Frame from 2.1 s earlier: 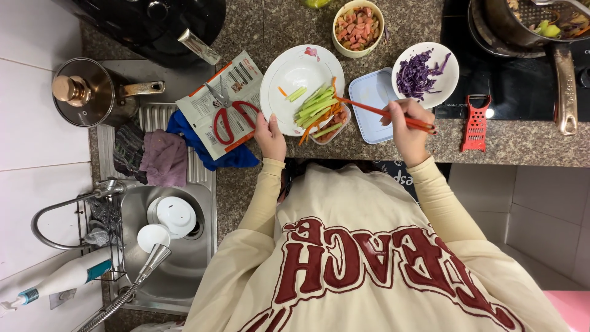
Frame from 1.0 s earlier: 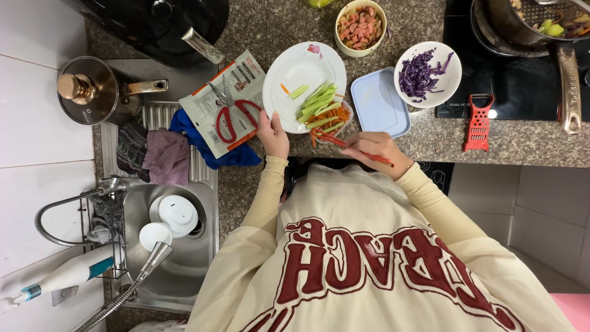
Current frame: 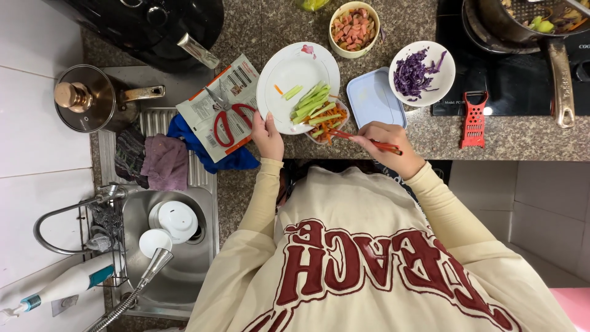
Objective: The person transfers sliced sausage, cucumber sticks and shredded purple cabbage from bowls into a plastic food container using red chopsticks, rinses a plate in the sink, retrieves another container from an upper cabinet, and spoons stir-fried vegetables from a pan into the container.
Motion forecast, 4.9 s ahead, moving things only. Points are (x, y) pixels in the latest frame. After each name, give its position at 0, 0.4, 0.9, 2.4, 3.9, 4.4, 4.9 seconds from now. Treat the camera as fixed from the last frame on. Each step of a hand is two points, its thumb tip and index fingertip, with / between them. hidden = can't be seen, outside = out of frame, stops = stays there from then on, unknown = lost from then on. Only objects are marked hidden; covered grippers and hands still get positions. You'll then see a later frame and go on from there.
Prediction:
white plate with pink flower: (298, 87) (298, 88) (302, 87) (299, 85) (291, 77) (259, 74) (244, 82)
pair of red chopsticks: (365, 141) (362, 144) (373, 133) (351, 122) (365, 150) (376, 163) (313, 165)
cucumber and carrot sticks: (315, 106) (315, 109) (316, 108) (318, 114) (328, 119) stops
left hand: (269, 114)/(269, 109) (269, 114)/(267, 108) (271, 113)/(269, 109) (269, 114)/(267, 108) (263, 110)/(261, 104) (241, 114)/(240, 104) (230, 125)/(229, 117)
right hand: (354, 139)/(365, 139) (359, 155)/(351, 152) (366, 133)/(373, 133) (343, 127)/(350, 125) (361, 149)/(371, 150) (364, 158)/(370, 161) (308, 164)/(300, 147)

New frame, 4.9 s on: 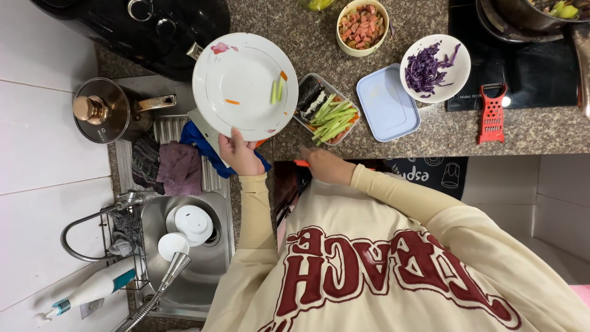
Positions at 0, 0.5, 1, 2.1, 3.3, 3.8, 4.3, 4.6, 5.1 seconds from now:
white plate with pink flower: (245, 87) (248, 89) (250, 91) (260, 91) (295, 92) (260, 88) (242, 97) (241, 94) (241, 88)
pair of red chopsticks: (318, 166) (339, 151) (381, 116) (368, 111) (356, 135) (363, 131) (389, 130) (379, 138) (385, 125)
left hand: (233, 130)/(232, 122) (234, 131)/(235, 124) (235, 131)/(234, 123) (243, 128)/(240, 117) (267, 119)/(264, 110) (241, 122)/(239, 114) (226, 134)/(221, 124) (223, 132)/(219, 122) (222, 128)/(218, 118)
right hand: (314, 165)/(304, 148) (321, 137)/(320, 140) (365, 100)/(361, 94) (341, 115)/(327, 105) (343, 139)/(351, 135) (354, 137)/(359, 132) (381, 132)/(388, 131) (372, 142)/(378, 139) (383, 121)/(388, 124)

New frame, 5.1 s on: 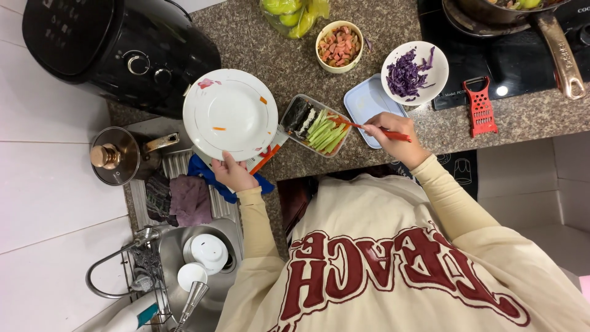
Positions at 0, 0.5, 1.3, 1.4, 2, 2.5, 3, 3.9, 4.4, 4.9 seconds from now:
white plate with pink flower: (230, 114) (234, 111) (259, 63) (260, 63) (269, 65) stops
pair of red chopsticks: (370, 129) (366, 128) (433, 117) (456, 122) (537, 109) (578, 112) (494, 77) (353, 126) (354, 123) (361, 130)
small white bowl: (415, 73) (415, 73) (415, 73) (415, 73) (415, 73) (424, 61) (410, 63) (298, 124) (299, 118) (303, 117)
shredded purple cabbage: (406, 75) (406, 75) (406, 75) (406, 75) (406, 75) (418, 63) (401, 66) (299, 128) (300, 124) (306, 126)
left hand: (223, 154)/(220, 146) (225, 150)/(221, 143) (244, 93)/(243, 87) (246, 91)/(243, 85) (254, 82)/(248, 82) (391, 75)/(391, 69) (373, 94)/(366, 81) (293, 153)/(272, 127) (296, 146)/(278, 116) (296, 145)/(280, 114)
right hand: (366, 126)/(372, 128) (363, 124)/(366, 126) (453, 109)/(440, 117) (479, 114)/(463, 122) (573, 107)/(548, 119) outside (505, 72)/(495, 72) (348, 129)/(352, 127) (350, 124)/(354, 122) (357, 130)/(361, 128)

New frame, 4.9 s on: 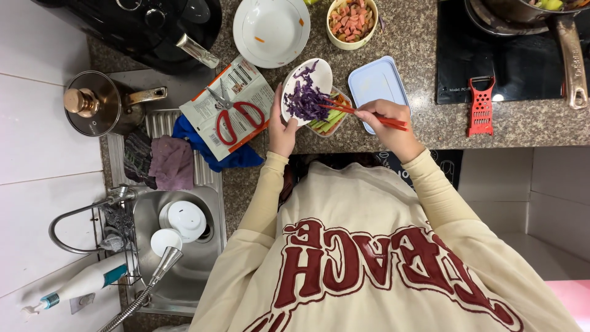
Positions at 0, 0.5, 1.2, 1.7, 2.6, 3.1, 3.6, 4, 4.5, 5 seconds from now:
pair of red chopsticks: (362, 114) (373, 128) (383, 132) (357, 123) (345, 122) (346, 132) (366, 118) (369, 125) (373, 140) (373, 137)
small white bowl: (306, 91) (309, 89) (310, 89) (312, 91) (313, 91) (310, 90) (301, 89) (296, 88) stops
shredded purple cabbage: (309, 101) (313, 101) (316, 103) (319, 104) (321, 106) (320, 107) (321, 111) (321, 111) (325, 111) (324, 107)
left hand: (292, 121)/(279, 84) (293, 118)/(279, 84) (291, 120)/(277, 85) (291, 121)/(280, 86) (293, 119)/(283, 85) (291, 118)/(283, 84) (283, 117)/(273, 83) (278, 118)/(266, 84) (277, 118)/(264, 83) (275, 118)/(260, 83)
right hand: (359, 113)/(363, 112) (367, 128)/(371, 128) (376, 131)/(379, 131) (351, 124)/(355, 121) (343, 127)/(346, 121) (342, 148)/(345, 141) (363, 124)/(367, 124) (369, 129)/(371, 129) (371, 143)/(373, 141) (368, 137)/(371, 137)

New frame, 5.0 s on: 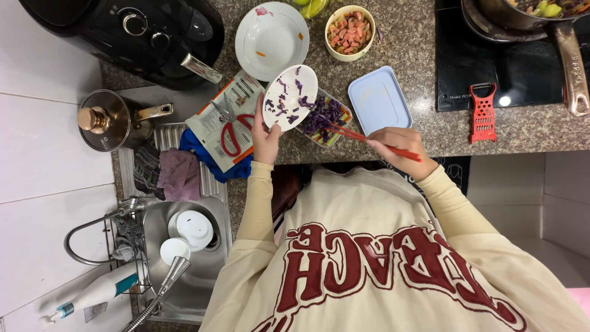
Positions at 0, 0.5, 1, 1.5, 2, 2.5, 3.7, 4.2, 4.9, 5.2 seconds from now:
pair of red chopsticks: (373, 143) (366, 146) (374, 142) (366, 136) (354, 143) (352, 156) (368, 135) (354, 133) (360, 133) (364, 134)
small white bowl: (289, 98) (290, 98) (291, 97) (294, 96) (292, 97) (291, 98) (291, 97) (308, 99) stops
shredded purple cabbage: (322, 116) (323, 116) (323, 118) (324, 115) (326, 115) (328, 117) (324, 118) (326, 130) (324, 124) (324, 124)
left hand: (276, 127)/(262, 93) (276, 127)/(260, 94) (277, 127)/(260, 94) (278, 126)/(261, 93) (277, 127)/(259, 93) (277, 126)/(259, 93) (278, 126)/(260, 92) (288, 125)/(277, 89) (291, 125)/(284, 88) (290, 126)/(283, 89)
right hand: (368, 143)/(371, 144) (357, 148)/(361, 146) (370, 145)/(373, 144) (361, 139)/(363, 136) (350, 151)/(353, 146) (349, 167)/(349, 160) (363, 138)/(365, 135) (346, 133)/(345, 128) (357, 134)/(357, 129) (361, 137)/(358, 132)

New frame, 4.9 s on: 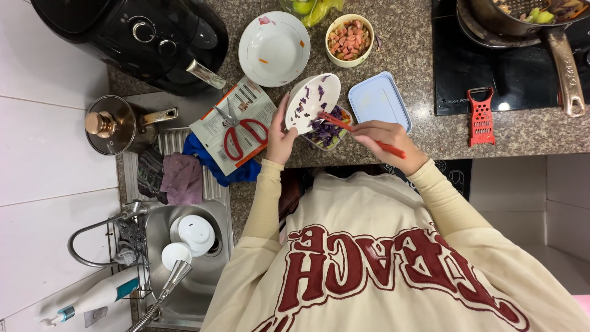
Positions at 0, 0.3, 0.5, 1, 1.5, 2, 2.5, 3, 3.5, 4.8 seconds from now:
pair of red chopsticks: (361, 135) (365, 136) (369, 135) (362, 143) (357, 142) (373, 79) (394, 126) (405, 144) (421, 137) (448, 32)
small white bowl: (313, 103) (311, 103) (311, 102) (296, 99) (208, 164) (198, 227) (207, 229) (202, 241) stops
left hand: (294, 129)/(287, 94) (293, 130)/(286, 94) (293, 131)/(284, 94) (286, 131)/(268, 99) (227, 189)/(199, 180) (212, 235)/(208, 227) (220, 221)/(222, 222) (274, 174)/(271, 174) (315, 151)/(312, 150) (350, 98)/(347, 89)
right hand: (358, 136)/(358, 132) (362, 139)/(359, 134) (367, 138)/(363, 135) (359, 149)/(357, 144) (352, 143)/(351, 140) (402, 77)/(392, 87) (389, 114)/(385, 123) (403, 132)/(399, 138) (422, 127)/(415, 131) (443, 15)/(451, 27)

